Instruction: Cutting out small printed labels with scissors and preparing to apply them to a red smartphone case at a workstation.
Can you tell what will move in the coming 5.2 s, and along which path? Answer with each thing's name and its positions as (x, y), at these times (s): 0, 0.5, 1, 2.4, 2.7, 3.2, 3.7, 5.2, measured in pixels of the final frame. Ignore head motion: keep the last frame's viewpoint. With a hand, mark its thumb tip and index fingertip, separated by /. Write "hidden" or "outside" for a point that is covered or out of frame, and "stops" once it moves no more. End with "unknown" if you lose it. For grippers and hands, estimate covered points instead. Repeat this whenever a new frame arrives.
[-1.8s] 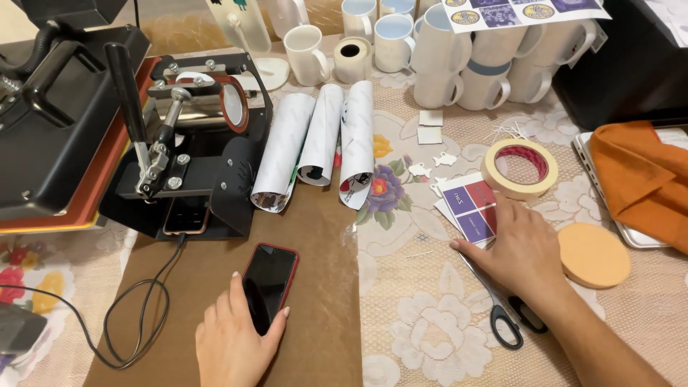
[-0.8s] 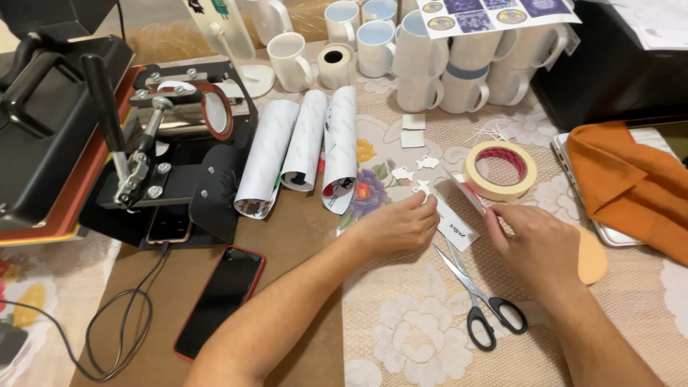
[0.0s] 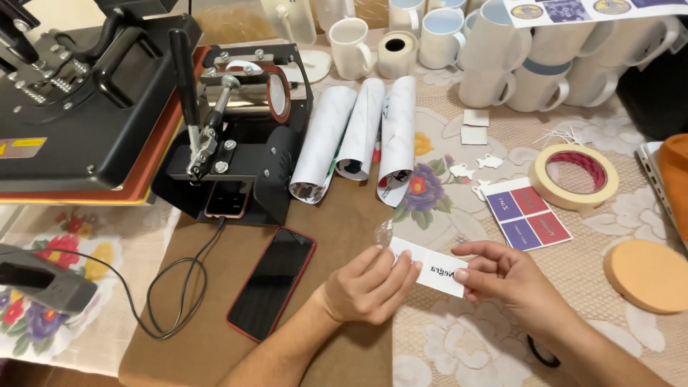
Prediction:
black-handled scissors: (541, 350) (541, 350) (541, 350) (397, 300) (397, 292) (395, 290) (398, 284) (400, 283)
white label with small print: (425, 267) (424, 245) (417, 266) (377, 243) (379, 250) (377, 257) (375, 257) (390, 264)
left hand: (412, 273)/(416, 264) (401, 257)/(392, 220) (414, 268)/(415, 261) (387, 251)/(395, 247) (396, 263)/(401, 261) (400, 266)/(406, 264) (401, 265)/(408, 263) (408, 274)/(409, 274)
right hand: (460, 275)/(452, 250) (463, 265)/(470, 243) (465, 277)/(469, 246) (396, 350)/(419, 338) (398, 344)/(407, 330) (397, 344)/(403, 323) (400, 340)/(407, 326) (400, 332)/(426, 338)

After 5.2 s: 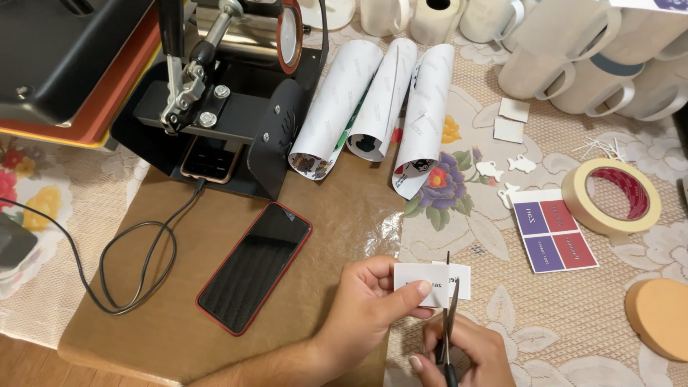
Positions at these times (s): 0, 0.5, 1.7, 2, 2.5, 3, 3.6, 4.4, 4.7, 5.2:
black-handled scissors: (448, 328) (450, 326) (452, 327) (451, 326) (451, 324) (451, 326) (492, 314) (448, 334) stops
white label with small print: (421, 285) (424, 291) (425, 291) (425, 291) (424, 291) (423, 290) (439, 302) (426, 290) stops
left hand: (427, 288)/(426, 286) (431, 294)/(422, 297) (432, 296)/(425, 298) (432, 296)/(423, 299) (431, 294)/(423, 298) (431, 294)/(420, 296) (446, 309)/(446, 305) (431, 296)/(428, 306) (433, 297)/(429, 316) (434, 298)/(429, 316)
right hand: (408, 354)/(436, 362) (410, 355)/(435, 363) (410, 355)/(436, 363) (412, 355)/(437, 362) (413, 354)/(436, 368) (416, 348)/(434, 365) (438, 327)/(466, 329) (410, 357)/(428, 354) (412, 357)/(430, 354) (412, 356)/(433, 358)

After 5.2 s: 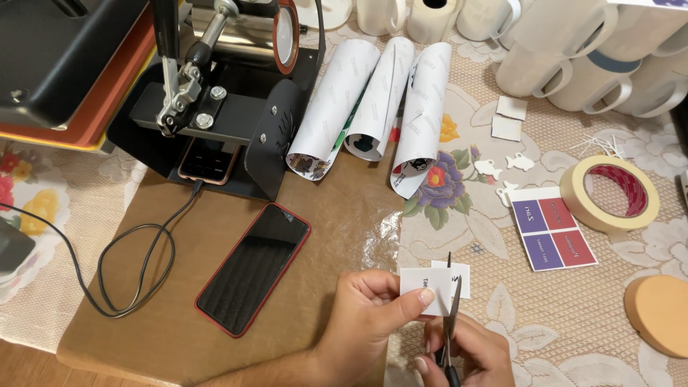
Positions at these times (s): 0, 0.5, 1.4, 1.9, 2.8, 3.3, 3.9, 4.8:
left hand: (433, 296)/(427, 314) (429, 296)/(425, 299) (429, 294)/(426, 301) (428, 295)/(426, 293) (423, 291)/(418, 294) (426, 295)/(416, 301) stops
right hand: (411, 354)/(432, 356) (411, 356)/(438, 361) (415, 348)/(437, 360) (421, 347)/(440, 360) (411, 362)/(438, 364) stops

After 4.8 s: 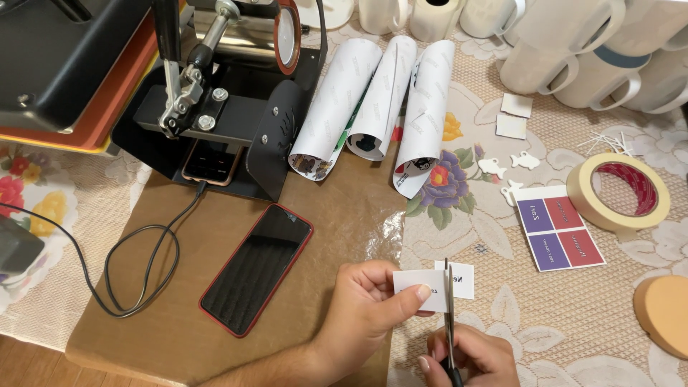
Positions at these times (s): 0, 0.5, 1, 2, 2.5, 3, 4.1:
black-handled scissors: (450, 327) (452, 330) (496, 310) (460, 321) (451, 327) stops
white label with small print: (420, 290) (421, 292) (433, 306) (418, 299) (421, 304) (416, 296) (416, 294)
left hand: (427, 292)/(418, 299) (427, 295)/(418, 301) (440, 310)/(436, 306) (427, 301)/(414, 302) (427, 305)/(420, 305) (421, 298)/(412, 300) (425, 295)/(409, 300)
right hand: (416, 356)/(440, 368) (419, 353)/(440, 365) (444, 331)/(468, 335) (442, 344)/(437, 332) (430, 367)/(428, 351) (423, 371)/(437, 365) (419, 370)/(441, 376)

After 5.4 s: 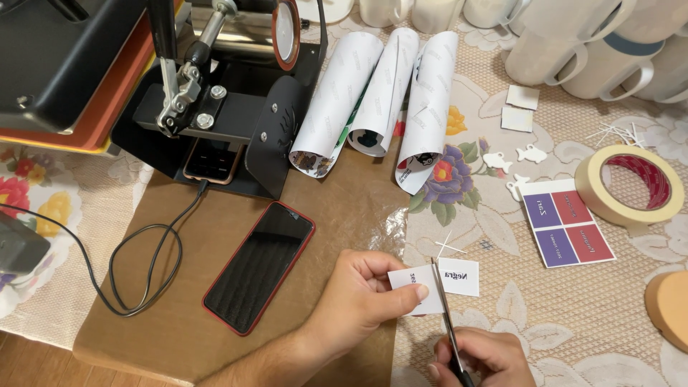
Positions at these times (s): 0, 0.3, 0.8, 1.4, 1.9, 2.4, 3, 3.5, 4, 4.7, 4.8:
black-handled scissors: (449, 325) (449, 325) (525, 280) (490, 260) (512, 260) (515, 269) (469, 341) (472, 333) (473, 323) stops
white label with small print: (416, 290) (416, 290) (412, 272) (419, 262) (423, 251) stops
white label printed Negra: (459, 276) (459, 276) (459, 276) (462, 286) (475, 273) (465, 279) (446, 266) (448, 272) (450, 274) stops
left hand: (425, 292)/(413, 293) (426, 292)/(413, 293) (421, 276)/(410, 281) (420, 265)/(418, 256) (466, 281)/(470, 275) (451, 279)/(445, 280) (448, 268)/(444, 267) (450, 275)/(436, 278) (451, 278)/(440, 282) (453, 281)/(446, 281) (453, 281)/(445, 282)
right hand: (424, 364)/(447, 372) (424, 361)/(445, 371) (490, 273)/(500, 260) (477, 287)/(483, 277) (480, 286)/(489, 273) (473, 292)/(487, 279) (436, 357)/(461, 356) (439, 354)/(463, 357) stops

